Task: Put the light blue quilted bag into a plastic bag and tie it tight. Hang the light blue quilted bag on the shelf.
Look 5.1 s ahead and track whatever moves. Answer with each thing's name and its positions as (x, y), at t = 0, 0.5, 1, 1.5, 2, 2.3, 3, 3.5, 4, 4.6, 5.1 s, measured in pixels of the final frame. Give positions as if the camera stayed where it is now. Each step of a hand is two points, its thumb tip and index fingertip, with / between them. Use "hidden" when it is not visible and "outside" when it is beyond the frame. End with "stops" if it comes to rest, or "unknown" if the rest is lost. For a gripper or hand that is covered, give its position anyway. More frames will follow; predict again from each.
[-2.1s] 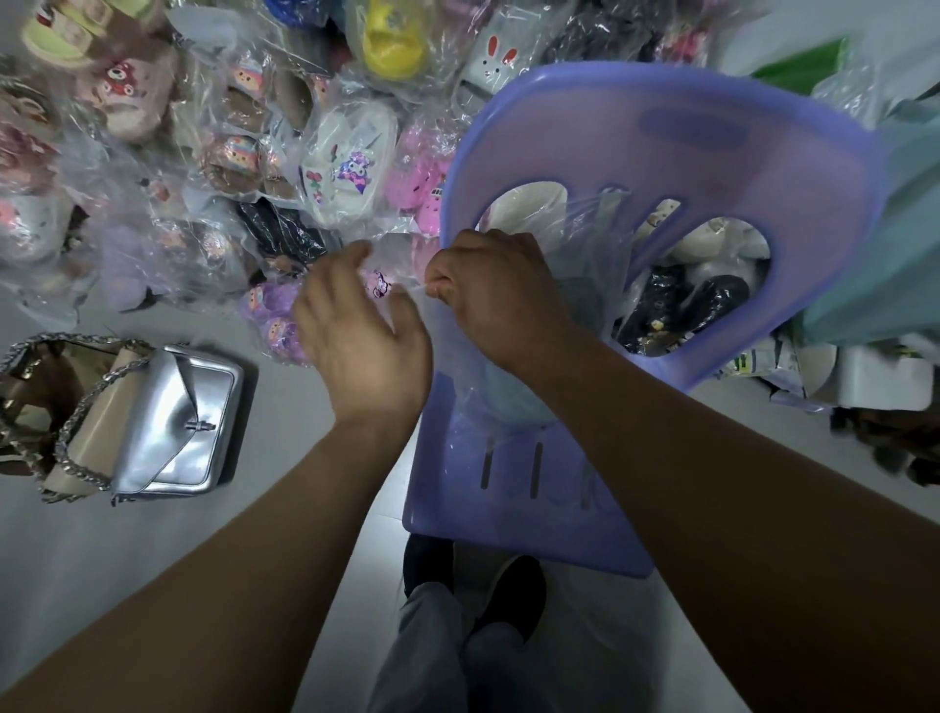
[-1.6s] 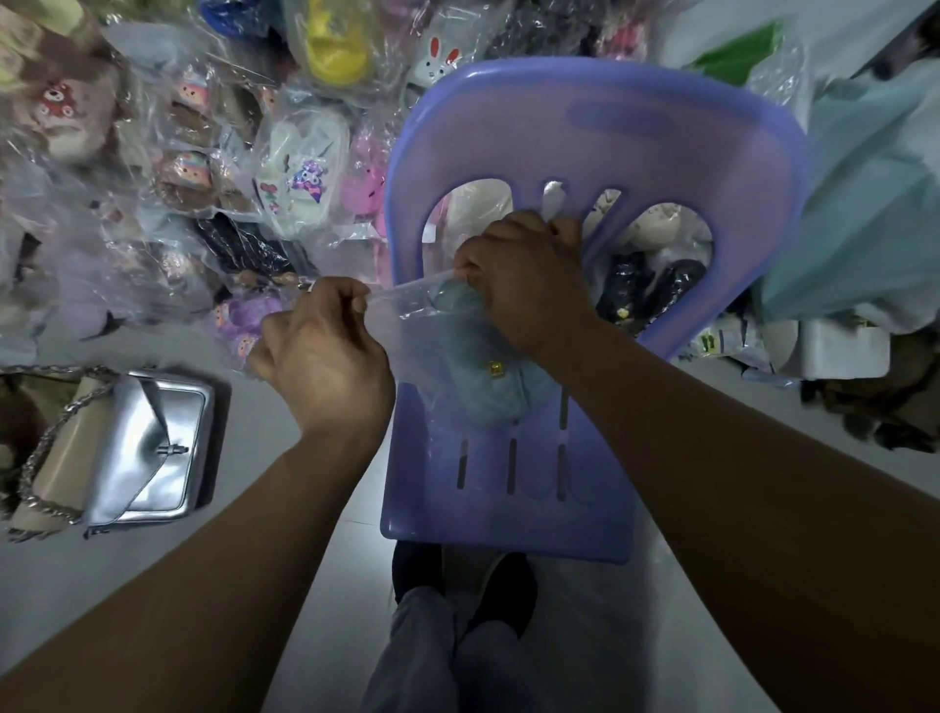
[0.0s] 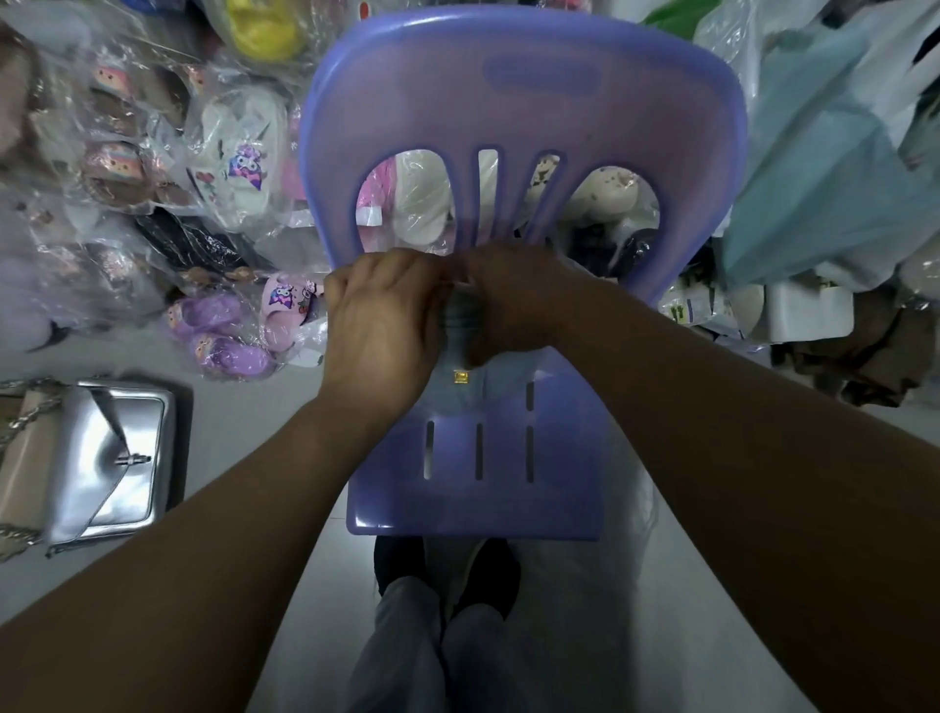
light blue quilted bag: (470, 353) (518, 334) hidden hidden hidden hidden hidden hidden hidden hidden hidden
small clear zip plastic bag: (473, 368) (512, 303) hidden hidden hidden hidden hidden hidden hidden hidden hidden
left hand: (428, 298)/(442, 277) (373, 311)/(311, 302) unknown
right hand: (470, 361)/(439, 284) (529, 304)/(548, 266) unknown

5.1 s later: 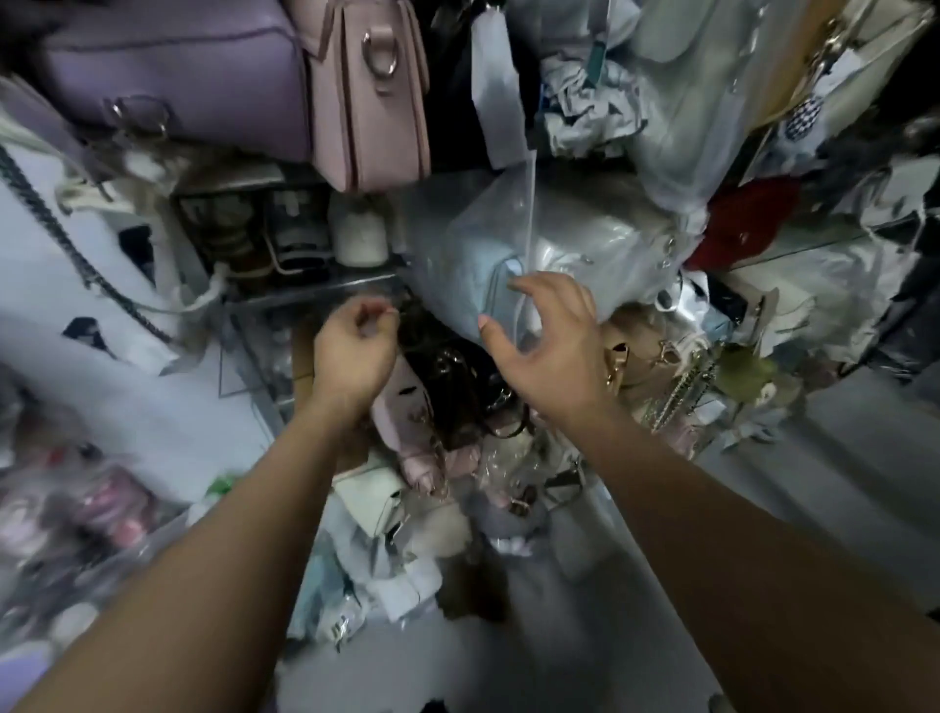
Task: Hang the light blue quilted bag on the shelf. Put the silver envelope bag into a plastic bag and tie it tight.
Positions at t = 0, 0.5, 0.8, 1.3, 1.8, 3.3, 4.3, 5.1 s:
light blue quilted bag: (477, 282) (479, 320) hidden hidden hidden hidden hidden hidden
small clear zip plastic bag: (470, 265) (477, 310) hidden hidden hidden hidden hidden hidden
left hand: (392, 309)/(395, 307) (151, 665)/(129, 619) outside unknown
right hand: (488, 318)/(514, 286) (261, 616)/(268, 497) outside outside unknown

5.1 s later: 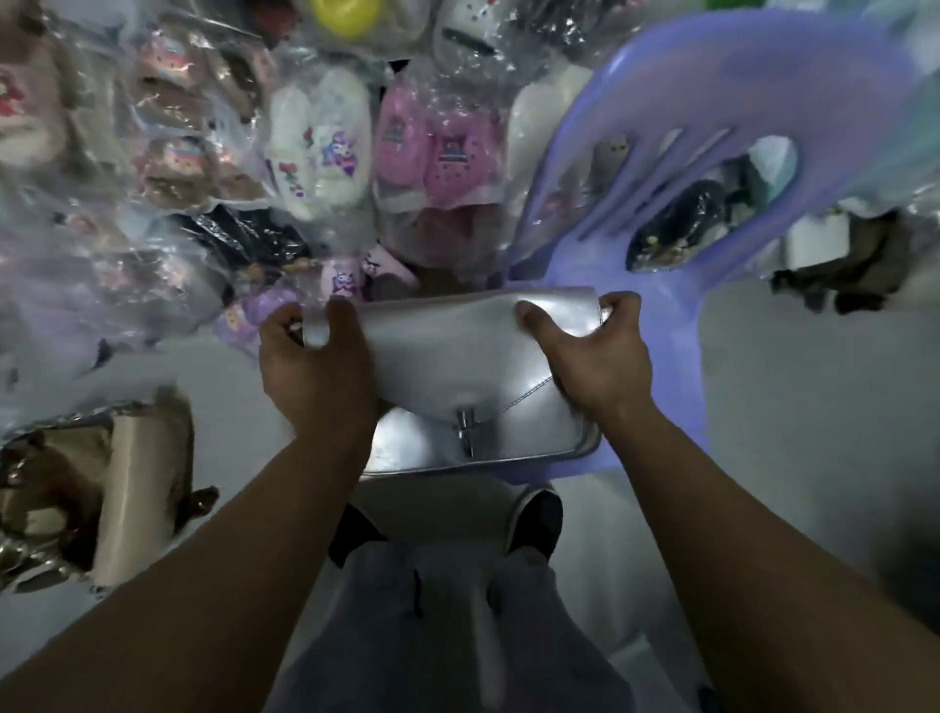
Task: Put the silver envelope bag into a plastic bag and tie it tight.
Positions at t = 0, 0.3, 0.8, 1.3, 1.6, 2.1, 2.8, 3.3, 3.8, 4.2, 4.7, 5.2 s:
silver envelope bag: (463, 382) (577, 370) (620, 354) (574, 368) (569, 363) (552, 354) stops
large clear plastic bag: hidden hidden (697, 399) (697, 399) (697, 399) (697, 399) (697, 399) (697, 399) (705, 425) (787, 440) (844, 362) (709, 328)
left hand: (328, 294)/(298, 304) (508, 257)/(484, 271) (577, 263)/(556, 274) (610, 324)/(525, 303) (582, 328)/(518, 310) (730, 307)/(713, 283) (735, 458)/(735, 455) (684, 433)/(682, 432) (696, 453)/(690, 451) (745, 442)/(715, 445) (849, 348)/(808, 322) (656, 364)/(657, 306)
right hand: (527, 302)/(591, 305) (688, 298)/(730, 313) (728, 274)/(753, 281) (676, 323)/(704, 299) (690, 342)/(694, 328) (771, 359)/(766, 353) (776, 483)/(768, 483) (690, 458)/(689, 459) (718, 461)/(708, 460) (789, 477)/(786, 484) (821, 384)/(803, 380) (828, 309)/(781, 316)

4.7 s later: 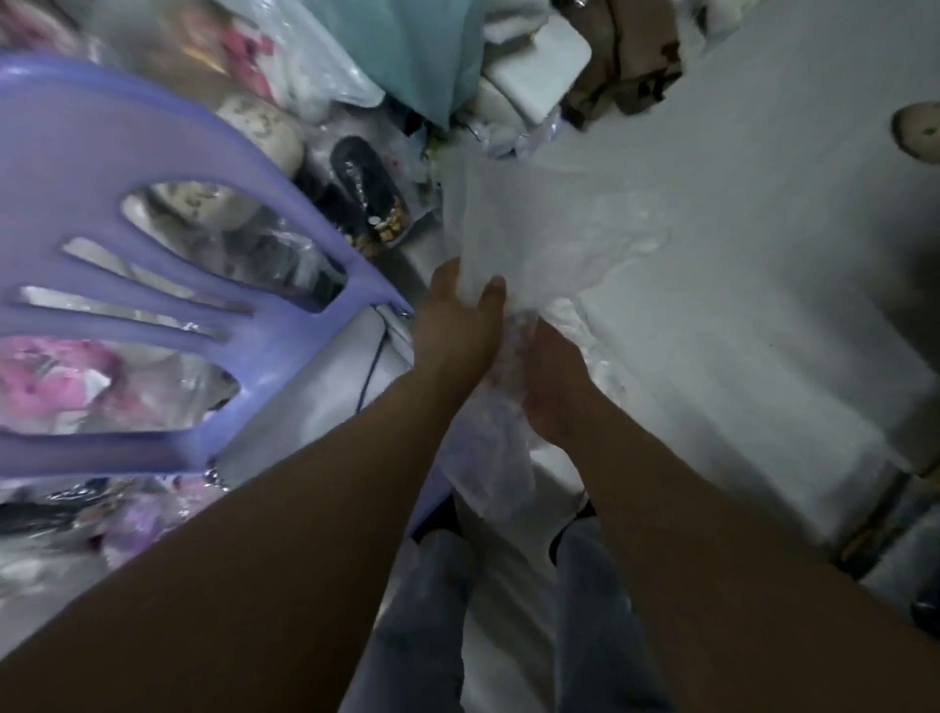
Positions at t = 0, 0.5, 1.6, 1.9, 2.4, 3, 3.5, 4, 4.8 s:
silver envelope bag: (316, 397) (316, 397) (316, 397) (316, 397) (384, 388) (395, 400) (380, 410) (254, 319) (256, 349)
large clear plastic bag: (521, 279) (323, 383) (132, 523) (105, 581) (109, 670) (135, 672) (110, 700) outside outside
left hand: (497, 274)/(462, 261) (303, 456)/(260, 401) (131, 559)/(103, 566) (85, 611)/(3, 628) (227, 624)/(138, 600) (207, 638)/(107, 633) (167, 561)/(114, 496) (168, 434)/(199, 377) (154, 432)/(199, 439)
right hand: (517, 320)/(497, 328) (415, 274)/(372, 321) (206, 524)/(219, 505) (239, 450)/(243, 465) (285, 523)/(221, 438) (283, 532)/(251, 456) (221, 482)/(212, 448) (234, 354)/(200, 335) (161, 347)/(119, 295)

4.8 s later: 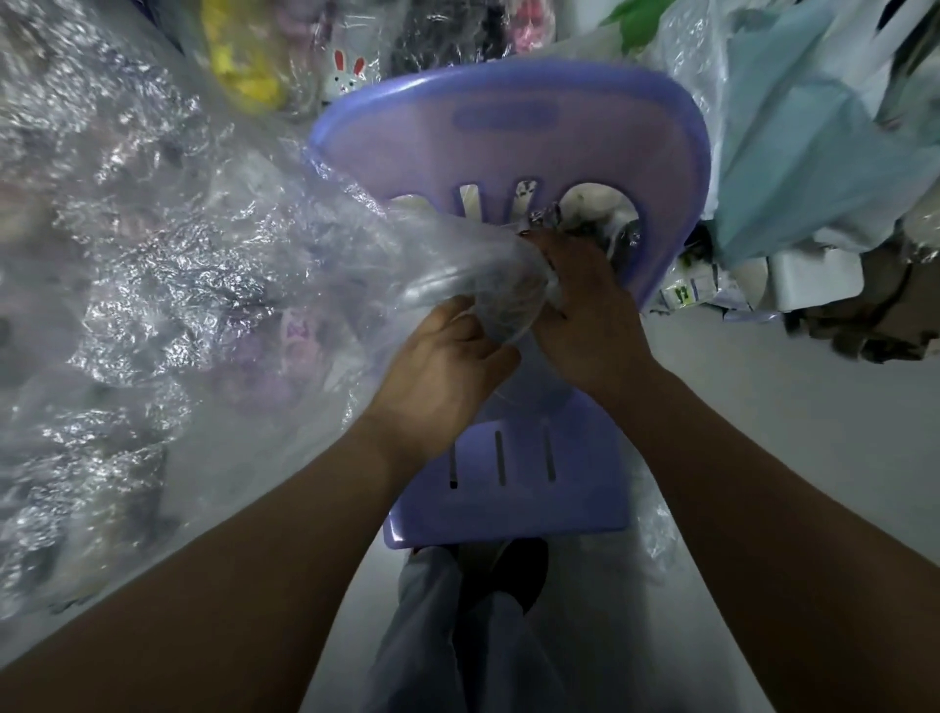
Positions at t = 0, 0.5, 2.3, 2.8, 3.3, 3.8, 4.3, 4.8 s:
silver envelope bag: (492, 316) (498, 331) (501, 336) (505, 353) (504, 356) (493, 351) (498, 340) (497, 343)
large clear plastic bag: (220, 316) (249, 215) (280, 185) (304, 386) (274, 285) (273, 163) (344, 33) (364, 150)
left hand: (482, 342)/(485, 366) (438, 375)/(428, 355) (398, 307)/(398, 301) unknown
right hand: (533, 292)/(527, 236) (574, 248)/(569, 227) (615, 253)/(609, 219) (596, 277)/(584, 262) (597, 263)/(576, 287) (587, 288)/(584, 281) (600, 258)/(578, 278) (583, 252)/(584, 269)

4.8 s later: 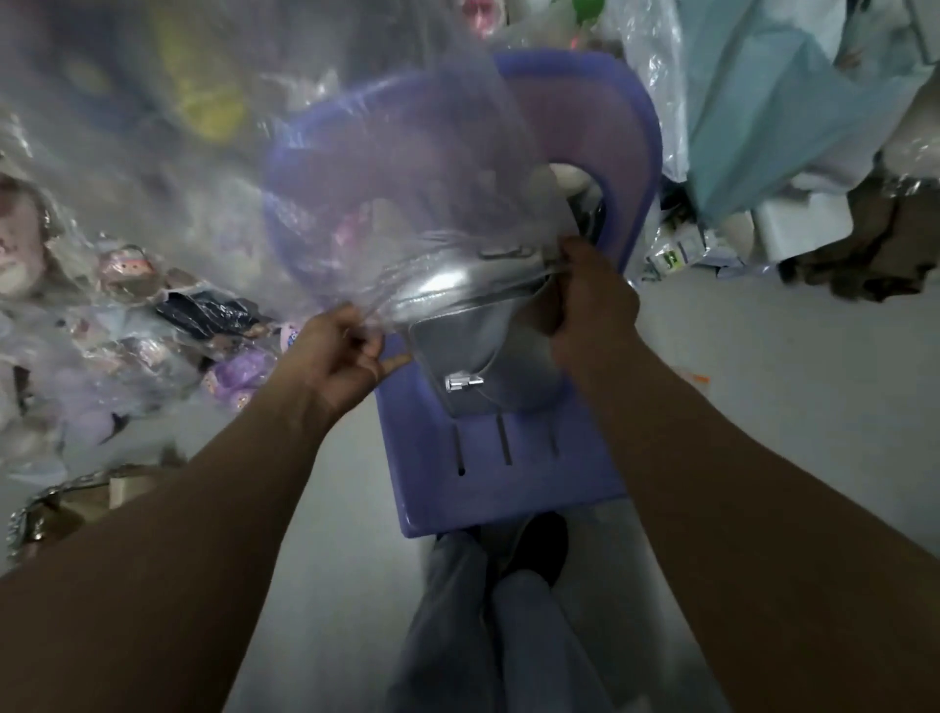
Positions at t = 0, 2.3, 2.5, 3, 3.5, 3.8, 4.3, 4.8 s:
silver envelope bag: (477, 331) hidden hidden hidden (499, 360) (504, 363) (491, 319) (465, 333)
large clear plastic bag: (323, 162) hidden hidden hidden (466, 202) (431, 210) (421, 217) (395, 247)

